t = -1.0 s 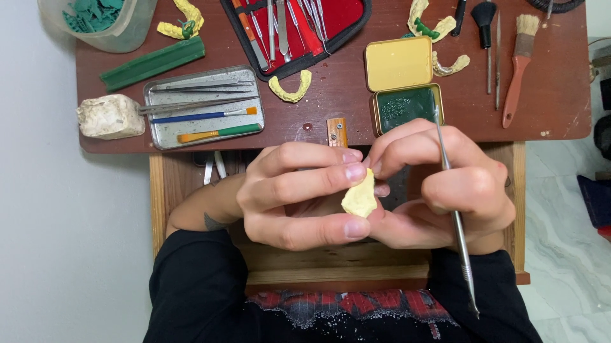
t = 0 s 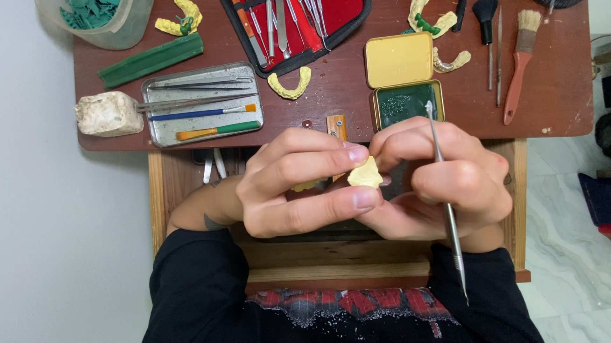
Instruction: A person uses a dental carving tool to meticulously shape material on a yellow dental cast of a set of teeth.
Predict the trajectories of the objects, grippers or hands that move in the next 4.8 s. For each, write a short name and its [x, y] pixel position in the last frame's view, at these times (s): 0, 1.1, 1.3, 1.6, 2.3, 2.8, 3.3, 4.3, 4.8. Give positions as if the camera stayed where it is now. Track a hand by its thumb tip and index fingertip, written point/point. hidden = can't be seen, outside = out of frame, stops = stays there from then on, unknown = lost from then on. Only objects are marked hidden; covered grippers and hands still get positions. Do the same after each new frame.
yellow dental cast with green wax: [364, 175] [374, 162] [368, 155] [348, 157] [358, 161] [365, 149] [361, 157] [369, 144] [362, 157]
metal dental carving tool: [447, 205] [493, 144] [526, 177] [488, 189] [470, 224] [485, 204] [479, 210] [488, 197] [485, 211]
left hand: [357, 192]/[364, 191] [378, 190]/[367, 165] [363, 194]/[355, 152] [343, 199]/[331, 138] [357, 203]/[343, 151] [365, 183]/[349, 139] [362, 196]/[344, 152] [365, 178]/[352, 142] [361, 196]/[347, 152]
right hand: [347, 196]/[424, 188] [395, 173]/[452, 132] [491, 139]/[501, 116] [448, 196]/[472, 172] [409, 200]/[448, 203] [414, 184]/[448, 185] [415, 192]/[450, 194] [404, 177]/[444, 180] [419, 190]/[458, 195]

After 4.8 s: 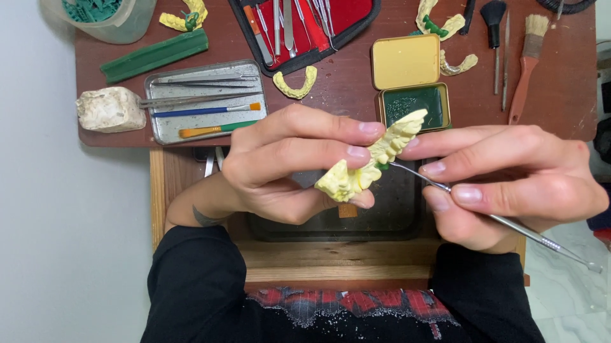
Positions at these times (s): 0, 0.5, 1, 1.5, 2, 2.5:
yellow dental cast with green wax: [374, 160] [373, 154] [379, 157] [377, 159] [380, 155] [386, 147]
metal dental carving tool: [495, 217] [489, 214] [500, 206] [500, 210] [500, 211] [499, 204]
left hand: [371, 199]/[359, 155] [373, 190]/[356, 152] [373, 191]/[361, 151] [365, 202]/[360, 150] [370, 188]/[365, 149] [372, 175]/[374, 144]
right hand: [428, 194]/[468, 200] [419, 187]/[451, 198] [418, 188]/[460, 194] [419, 190]/[463, 193] [417, 186]/[457, 197] [419, 183]/[448, 184]

